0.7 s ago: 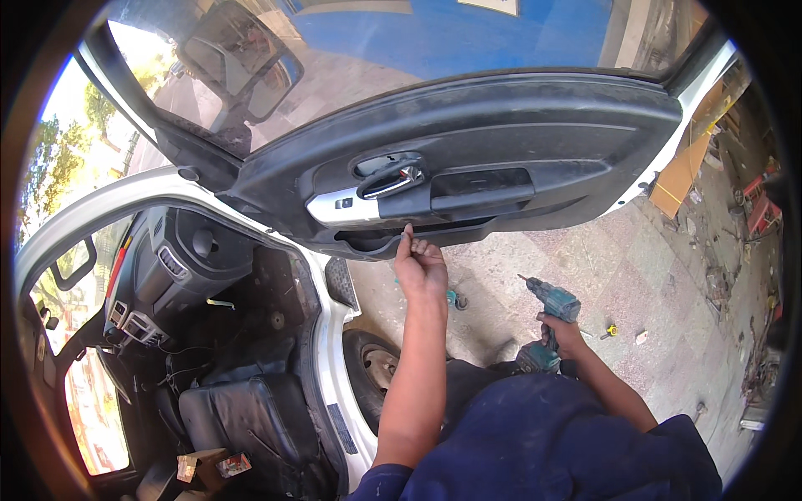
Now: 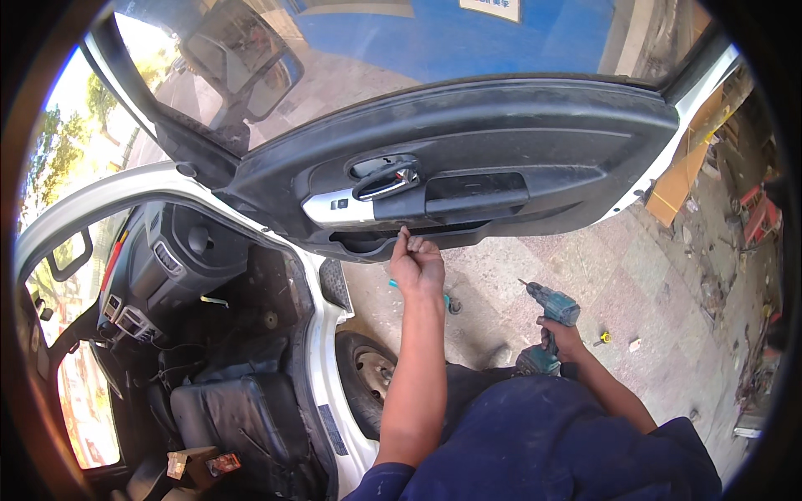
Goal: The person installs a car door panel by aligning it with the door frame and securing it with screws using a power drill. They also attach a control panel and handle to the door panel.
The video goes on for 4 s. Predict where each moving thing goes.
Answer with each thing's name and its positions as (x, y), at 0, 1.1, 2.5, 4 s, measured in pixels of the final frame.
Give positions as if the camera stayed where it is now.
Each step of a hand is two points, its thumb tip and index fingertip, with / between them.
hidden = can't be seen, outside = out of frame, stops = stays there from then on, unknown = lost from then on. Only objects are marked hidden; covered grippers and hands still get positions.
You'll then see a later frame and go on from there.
teal cordless power drill: (558, 308) (554, 309) (437, 282) (411, 282)
left hand: (398, 233)/(401, 227) (388, 222)/(401, 224) (384, 243)/(397, 242) (403, 224)/(416, 226)
right hand: (540, 320)/(540, 321) (536, 322)/(536, 322) (415, 291)/(424, 286) (388, 286)/(399, 276)

